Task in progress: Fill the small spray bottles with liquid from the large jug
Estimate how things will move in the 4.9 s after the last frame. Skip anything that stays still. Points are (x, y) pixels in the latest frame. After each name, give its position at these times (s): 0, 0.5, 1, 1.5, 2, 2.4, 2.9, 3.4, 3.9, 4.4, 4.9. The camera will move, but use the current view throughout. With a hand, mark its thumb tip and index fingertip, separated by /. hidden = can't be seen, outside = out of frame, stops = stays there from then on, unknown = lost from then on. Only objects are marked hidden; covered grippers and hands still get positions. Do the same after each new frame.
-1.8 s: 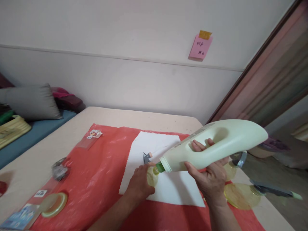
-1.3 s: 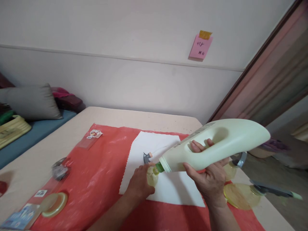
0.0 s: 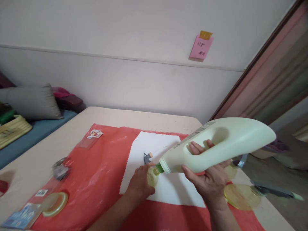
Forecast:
right hand: (183, 160)/(189, 148) (182, 161)/(190, 147) (180, 162)/(188, 149) (179, 162)/(188, 150) (178, 164)/(187, 150) stops

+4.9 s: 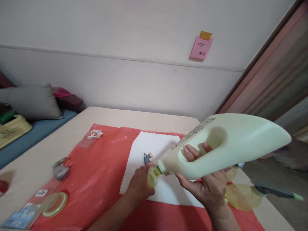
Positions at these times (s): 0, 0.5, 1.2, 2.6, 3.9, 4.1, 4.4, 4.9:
large pale green jug: (221, 142) (223, 143) (222, 143) (179, 147) stops
small clear yellow bottle: (153, 176) (153, 176) (153, 176) (150, 174) (132, 157) (135, 158) (145, 166) (148, 169)
grey and peach trigger spray head: (147, 158) (147, 158) (147, 158) (147, 158) (144, 157) (170, 142) (208, 154) (163, 162)
left hand: (149, 192)/(151, 170) (150, 192)/(151, 171) (149, 191)/(151, 170) (146, 188)/(149, 169) (136, 163)/(130, 150) (138, 166)/(133, 152) (144, 177)/(141, 156) (148, 180)/(147, 158)
right hand: (177, 165)/(185, 151) (175, 166)/(184, 151) (176, 166)/(185, 151) (197, 146)/(188, 145) (141, 150)/(143, 147) (164, 142)/(164, 137) (187, 145)/(191, 140) (155, 164)/(153, 154)

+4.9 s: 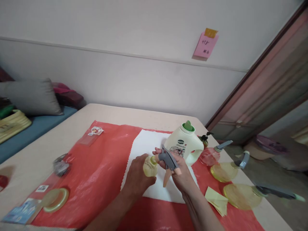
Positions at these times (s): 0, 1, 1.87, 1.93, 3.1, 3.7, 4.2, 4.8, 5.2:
small clear yellow bottle: (150, 167) (154, 168) (151, 166) (151, 166) (154, 172) (155, 178) (151, 167) stops
grey and peach trigger spray head: (167, 160) (173, 157) (163, 156) (161, 156) (194, 145) (163, 153) (157, 145) (168, 156) (161, 155)
left hand: (150, 178)/(149, 156) (155, 179)/(153, 156) (152, 175)/(150, 156) (152, 177)/(151, 158) (156, 187)/(155, 161) (160, 192)/(163, 165) (154, 179)/(153, 155) (153, 180)/(150, 156) (151, 180)/(150, 156)
right hand: (158, 162)/(156, 153) (163, 158)/(161, 152) (155, 158)/(156, 156) (154, 157)/(155, 154) (179, 150)/(178, 145) (158, 164)/(151, 158) (158, 154)/(155, 148) (164, 162)/(161, 156) (157, 161)/(154, 158)

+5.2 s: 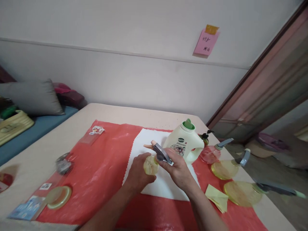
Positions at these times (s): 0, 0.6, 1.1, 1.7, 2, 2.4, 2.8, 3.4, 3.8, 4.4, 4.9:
small clear yellow bottle: (151, 166) (149, 163) (150, 164) (152, 166) (150, 164) (152, 166) (153, 174) (150, 165) (150, 164) (151, 173) (151, 169)
grey and peach trigger spray head: (161, 153) (161, 149) (161, 149) (165, 147) (160, 148) (161, 148) (165, 151) (162, 148) (160, 149) (164, 152) (161, 150)
left hand: (151, 178)/(150, 155) (150, 174)/(148, 154) (152, 177)/(149, 154) (155, 179)/(152, 156) (153, 176)/(149, 154) (154, 180)/(152, 156) (157, 185)/(156, 159) (153, 178)/(149, 155) (151, 177)/(148, 154) (154, 185)/(155, 160) (152, 181)/(151, 157)
right hand: (157, 159)/(155, 156) (154, 155)/(154, 154) (156, 158)/(157, 156) (161, 157)/(159, 151) (156, 158)/(155, 154) (160, 160)/(158, 155) (163, 162)/(159, 154) (159, 159)/(157, 152) (156, 159)/(154, 153) (163, 163)/(158, 155) (158, 162)/(155, 154)

